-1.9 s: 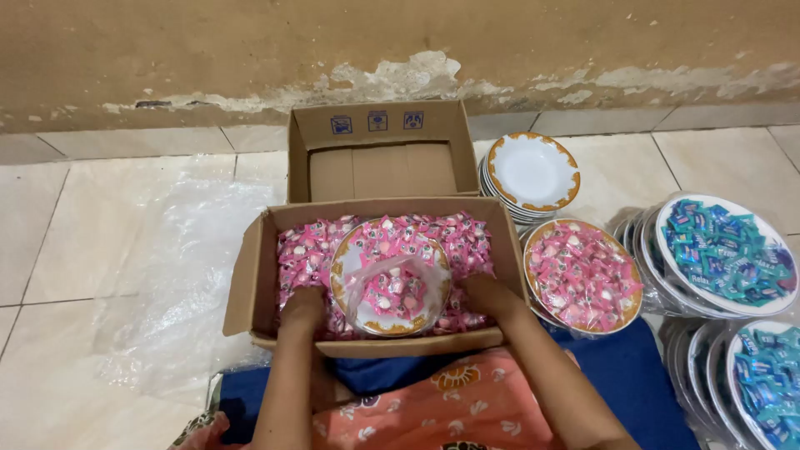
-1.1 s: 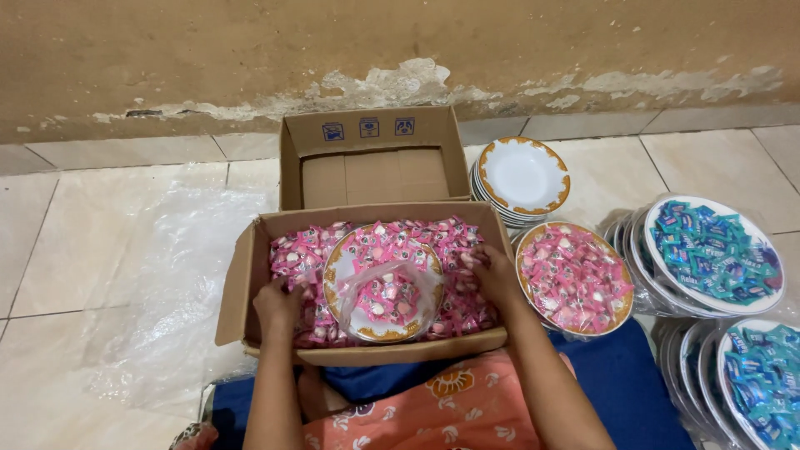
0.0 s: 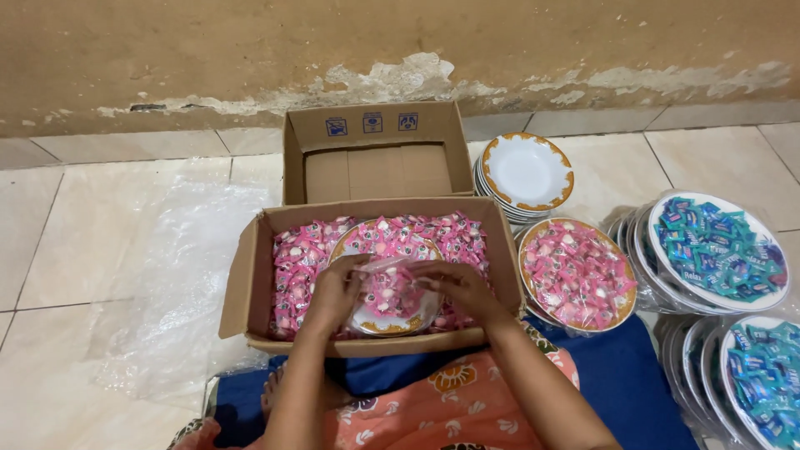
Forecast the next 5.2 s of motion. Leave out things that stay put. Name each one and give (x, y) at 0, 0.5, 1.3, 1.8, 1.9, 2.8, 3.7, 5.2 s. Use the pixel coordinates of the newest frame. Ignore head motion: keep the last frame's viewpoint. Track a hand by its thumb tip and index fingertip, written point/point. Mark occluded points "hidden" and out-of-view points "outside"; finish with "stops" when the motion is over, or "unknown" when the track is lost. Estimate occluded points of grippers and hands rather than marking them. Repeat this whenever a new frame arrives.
handful of pink wrapped candies: hidden hidden (306, 282) (351, 291) (368, 293) hidden hidden hidden
handful of pink wrapped candies: hidden hidden (468, 276) (464, 275) (452, 284) hidden hidden hidden
left hand: (362, 285)/(375, 265) (324, 323)/(325, 304) (305, 289)/(306, 273) (360, 307)/(360, 283) (374, 311)/(375, 292) (329, 322)/(329, 306) (312, 317)/(312, 312) (329, 334)/(330, 317)
right hand: (423, 284)/(411, 274) (453, 303)/(448, 285) (462, 276)/(461, 266) (459, 276)/(463, 264) (450, 288)/(452, 275) (458, 309)/(447, 287) (468, 270)/(459, 261) (461, 315)/(450, 300)

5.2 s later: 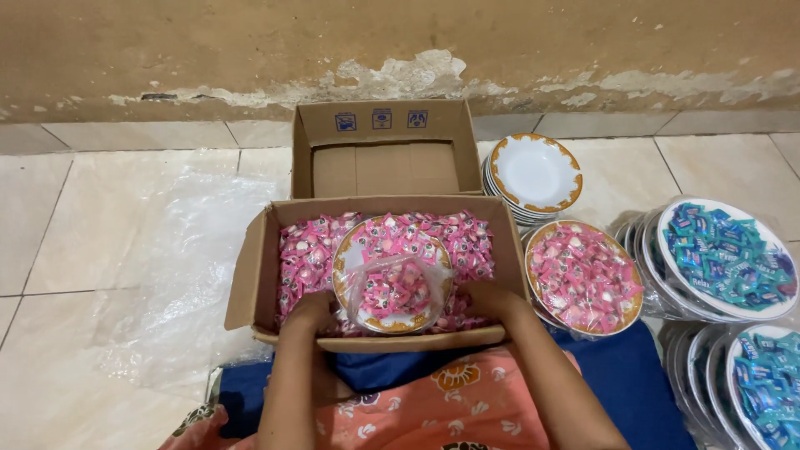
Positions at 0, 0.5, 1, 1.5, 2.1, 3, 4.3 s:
handful of pink wrapped candies: hidden (477, 271) (472, 267) (409, 286) hidden hidden hidden
left hand: (333, 329)/(335, 312) (323, 307)/(324, 299) (357, 304)/(364, 290) (385, 301)/(397, 278) (336, 323)/(330, 315) (312, 311)/(316, 302) (365, 279)/(378, 263)
right hand: (466, 314)/(455, 299) (472, 280)/(470, 264) (469, 270)/(465, 258) (422, 292)/(401, 274) (467, 316)/(457, 296) (475, 274)/(471, 257) (367, 294)/(374, 290)

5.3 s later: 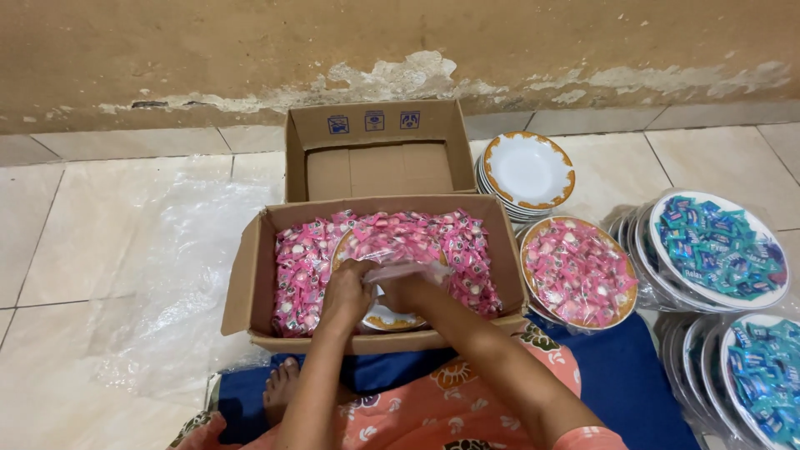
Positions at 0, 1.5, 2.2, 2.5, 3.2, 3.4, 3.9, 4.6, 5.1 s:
handful of pink wrapped candies: hidden hidden hidden hidden hidden (317, 262) (318, 262) (393, 282) hidden
handful of pink wrapped candies: hidden hidden hidden hidden hidden (471, 253) (476, 247) (469, 252) (413, 285)
left hand: (369, 284)/(378, 268) (352, 252)/(354, 235) (347, 239)/(356, 228) (326, 264)/(326, 259) (324, 276)/(326, 259) (315, 276)/(311, 251) (330, 264)/(322, 246) (402, 289)/(401, 271) (399, 270)/(400, 261)
right hand: (376, 300)/(380, 288) (441, 247)/(435, 241) (435, 238)/(420, 228) (457, 276)/(454, 257) (466, 264)/(457, 250) (471, 258)/(465, 238) (465, 247)/(470, 232) (465, 263)/(463, 235) (417, 295)/(404, 270)

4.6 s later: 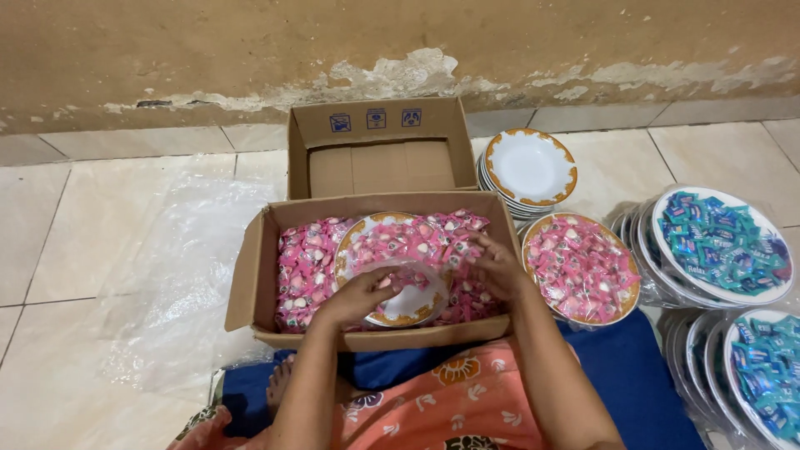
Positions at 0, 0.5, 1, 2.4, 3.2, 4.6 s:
handful of pink wrapped candies: (468, 250) (411, 283) hidden hidden hidden hidden
left hand: (400, 287)/(399, 269) (397, 268)/(398, 259) (341, 314)/(328, 268) (384, 295)/(393, 295) (332, 264)/(336, 259) (303, 284)/(304, 272)
right hand: (463, 261)/(461, 233) (415, 292)/(403, 268) (466, 310)/(450, 272) (474, 267)/(468, 251) (459, 261)/(448, 250) (483, 256)/(480, 250)

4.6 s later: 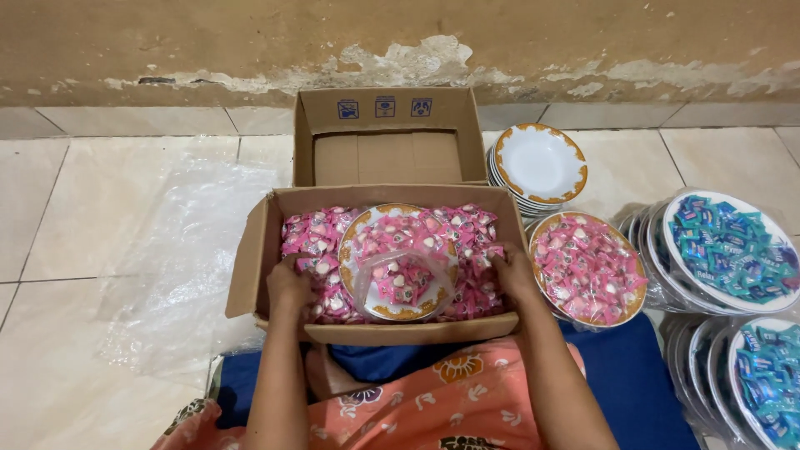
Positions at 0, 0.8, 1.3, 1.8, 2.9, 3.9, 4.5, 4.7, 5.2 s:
left hand: (307, 273)/(308, 260) (387, 284)/(394, 257) (331, 274)/(327, 262) (331, 302)/(334, 295) (354, 283)/(363, 264) (350, 249)/(349, 250) (323, 290)/(328, 284) (325, 283)/(317, 266) (324, 277)/(335, 265)
right hand: (491, 251)/(488, 246) (444, 280)/(440, 267) (447, 269)/(437, 257) (470, 294)/(460, 277) (449, 287)/(449, 278) (474, 275)/(472, 245) (479, 271)/(471, 251) (473, 264)/(478, 243) (474, 263)/(476, 241)

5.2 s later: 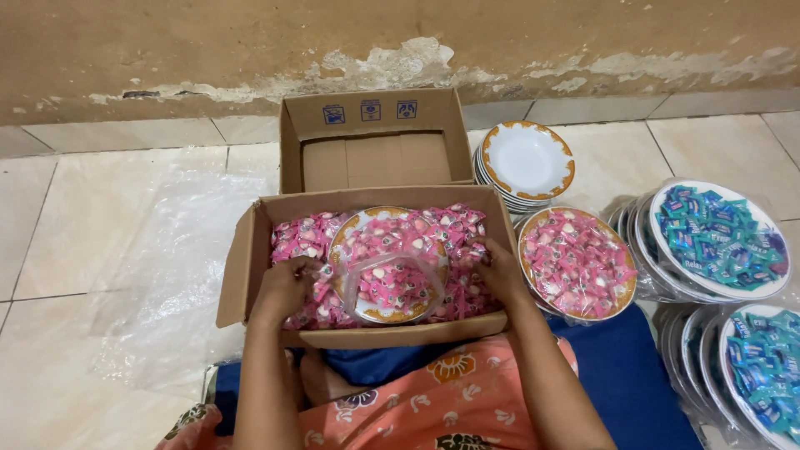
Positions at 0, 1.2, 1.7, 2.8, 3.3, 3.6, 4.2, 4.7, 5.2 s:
handful of pink wrapped candies: hidden hidden hidden hidden hidden hidden hidden (310, 277) (351, 292)
left hand: (313, 283)/(324, 271) (365, 284)/(362, 257) (358, 283)/(365, 272) (358, 284)/(363, 267) (341, 278)/(341, 255) (319, 312)/(319, 291) (304, 300)/(308, 281) (311, 285)/(309, 277) (355, 303)/(354, 287)
right hand: (464, 264)/(465, 241) (384, 324)/(376, 313) (355, 291)/(369, 296) (372, 304)/(370, 295) (425, 295)/(417, 297) (454, 296)/(449, 276) (473, 267)/(468, 251) (466, 293)/(464, 289) (453, 304)/(455, 289)

